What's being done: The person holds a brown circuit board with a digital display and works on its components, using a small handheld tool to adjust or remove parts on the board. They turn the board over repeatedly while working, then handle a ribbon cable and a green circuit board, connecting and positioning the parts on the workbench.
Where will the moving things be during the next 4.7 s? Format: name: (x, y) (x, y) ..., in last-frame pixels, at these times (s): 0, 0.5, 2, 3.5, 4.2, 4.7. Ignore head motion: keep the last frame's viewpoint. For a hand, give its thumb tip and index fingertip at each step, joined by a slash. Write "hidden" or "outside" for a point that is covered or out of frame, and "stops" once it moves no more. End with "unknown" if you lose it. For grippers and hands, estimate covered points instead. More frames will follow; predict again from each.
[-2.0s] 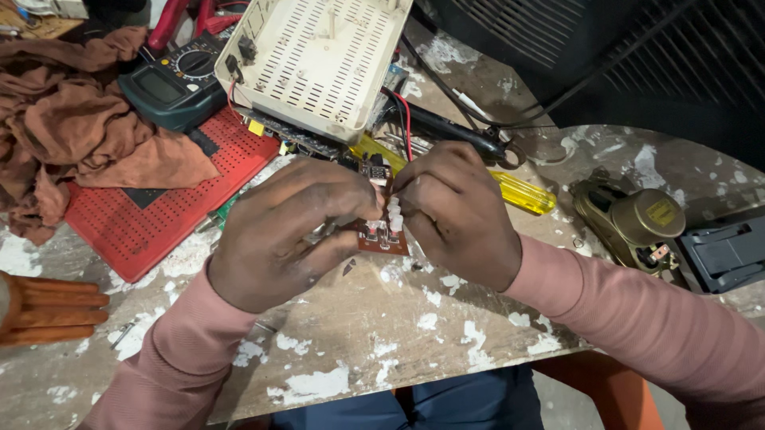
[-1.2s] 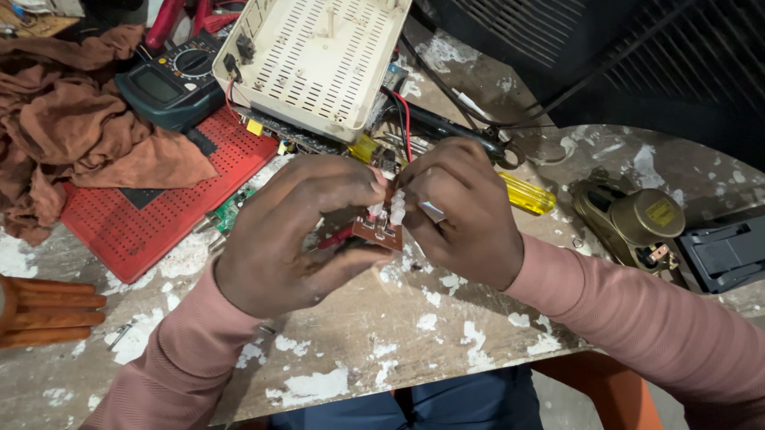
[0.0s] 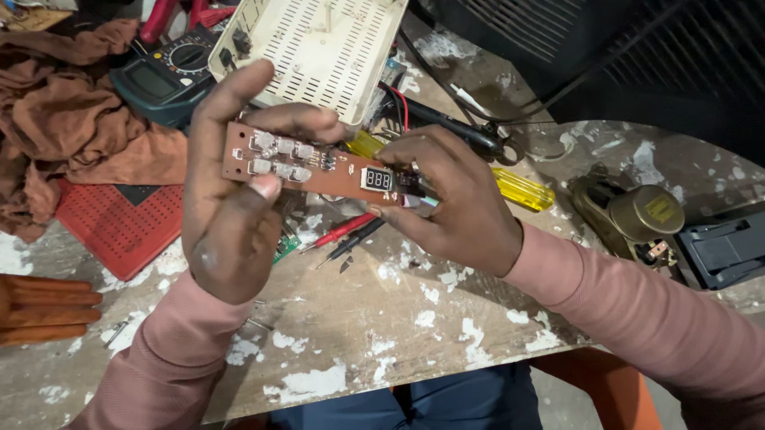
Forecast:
brown circuit board with digital display: (325, 168) (333, 155) (347, 149) (344, 153) (344, 162) (340, 166)
left hand: (272, 175)/(258, 63) (271, 184)/(275, 75) (284, 154)/(277, 149) (291, 149)/(269, 97) (246, 164)/(268, 104) (303, 157)/(268, 102)
right hand: (379, 208)/(388, 155) (399, 181)/(400, 135) (412, 168)/(409, 127) (419, 169)/(408, 130) (412, 172)/(406, 135) (413, 175)/(405, 136)

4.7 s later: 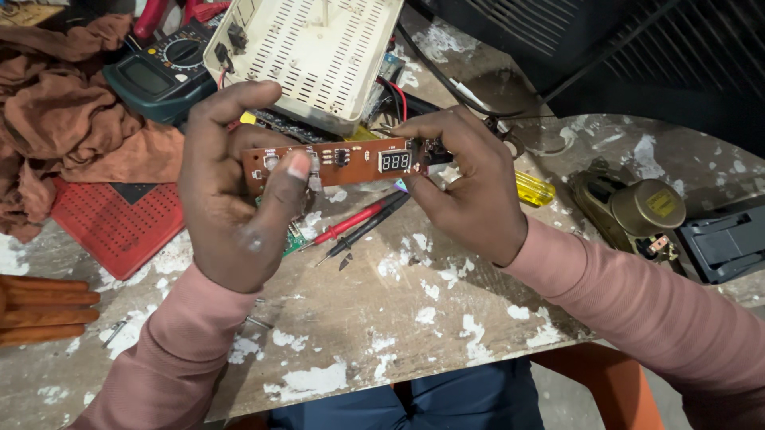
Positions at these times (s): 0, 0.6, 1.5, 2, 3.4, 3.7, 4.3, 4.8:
brown circuit board with digital display: (338, 162) (342, 154) (343, 153) (341, 152) (341, 153) (341, 153) (341, 153) (325, 151)
grey ribbon cable: (306, 198) (306, 198) (306, 198) (306, 198) (306, 198) (306, 198) (306, 198) (361, 192)
left hand: (301, 154)/(265, 98) (317, 175)/(277, 110) (315, 183)/(277, 126) (288, 165)/(257, 104) (263, 157)/(268, 148) (267, 156)/(271, 146) (268, 158)/(257, 140) (331, 187)/(304, 136)
right hand: (412, 171)/(404, 132) (410, 168)/(405, 130) (411, 168)/(406, 130) (412, 168)/(408, 129) (412, 166)/(406, 129) (411, 165)/(405, 128) (412, 167)/(404, 127) (387, 187)/(395, 132)

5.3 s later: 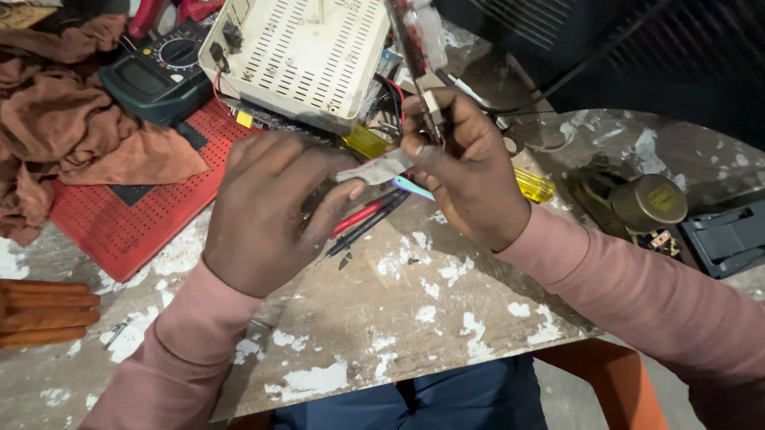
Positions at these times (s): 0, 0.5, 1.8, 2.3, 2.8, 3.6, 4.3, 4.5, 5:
brown circuit board with digital display: (412, 54) (462, 51) (338, 241) (437, 57) (520, 23) (522, 27) (486, 23) (469, 28) (468, 68)
grey ribbon cable: (373, 171) (395, 158) (362, 142) (351, 125) (362, 117) (366, 115) (349, 100) (336, 114) (325, 129)
small green circuit board: (291, 238) (291, 238) (291, 238) (291, 238) (310, 224) (313, 205) (285, 189) (293, 194) (273, 213)
left hand: (354, 189)/(347, 166) (346, 202)/(370, 179) (312, 157)/(311, 133) (273, 138)/(263, 103) (303, 223)/(289, 147) (328, 250)/(295, 155) (274, 206)/(231, 144) (286, 204)/(251, 168) (255, 201)/(250, 189)
right hand: (414, 146)/(414, 113) (432, 133)/(412, 91) (411, 185)/(420, 183) (421, 139)/(459, 120) (465, 85)/(488, 69) (465, 89)/(482, 62) (452, 99)/(472, 84) (437, 121)/(458, 100) (438, 159)/(451, 126)

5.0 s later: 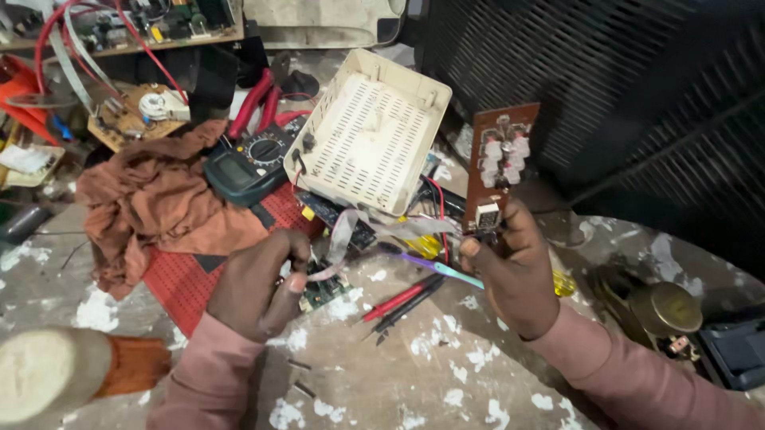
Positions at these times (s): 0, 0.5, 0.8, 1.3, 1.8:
brown circuit board with digital display: (496, 167) (500, 132) (498, 127) (531, 124) (545, 141)
grey ribbon cable: (377, 223) (378, 219) (376, 214) (394, 171) (430, 143)
small green circuit board: (320, 284) (298, 271) (273, 268) (324, 233) (338, 211)
dark circuit board with yellow component: (333, 225) (333, 236) (331, 246) (339, 263) (348, 265)
left hand: (304, 270)/(299, 258) (259, 232)/(277, 248) (219, 206)/(240, 202) (348, 207)/(294, 186) (221, 135)/(298, 173)
right hand: (466, 241)/(479, 213) (485, 230)/(493, 212) (478, 220)/(479, 193) (488, 205)/(491, 176) (488, 221)/(479, 176)

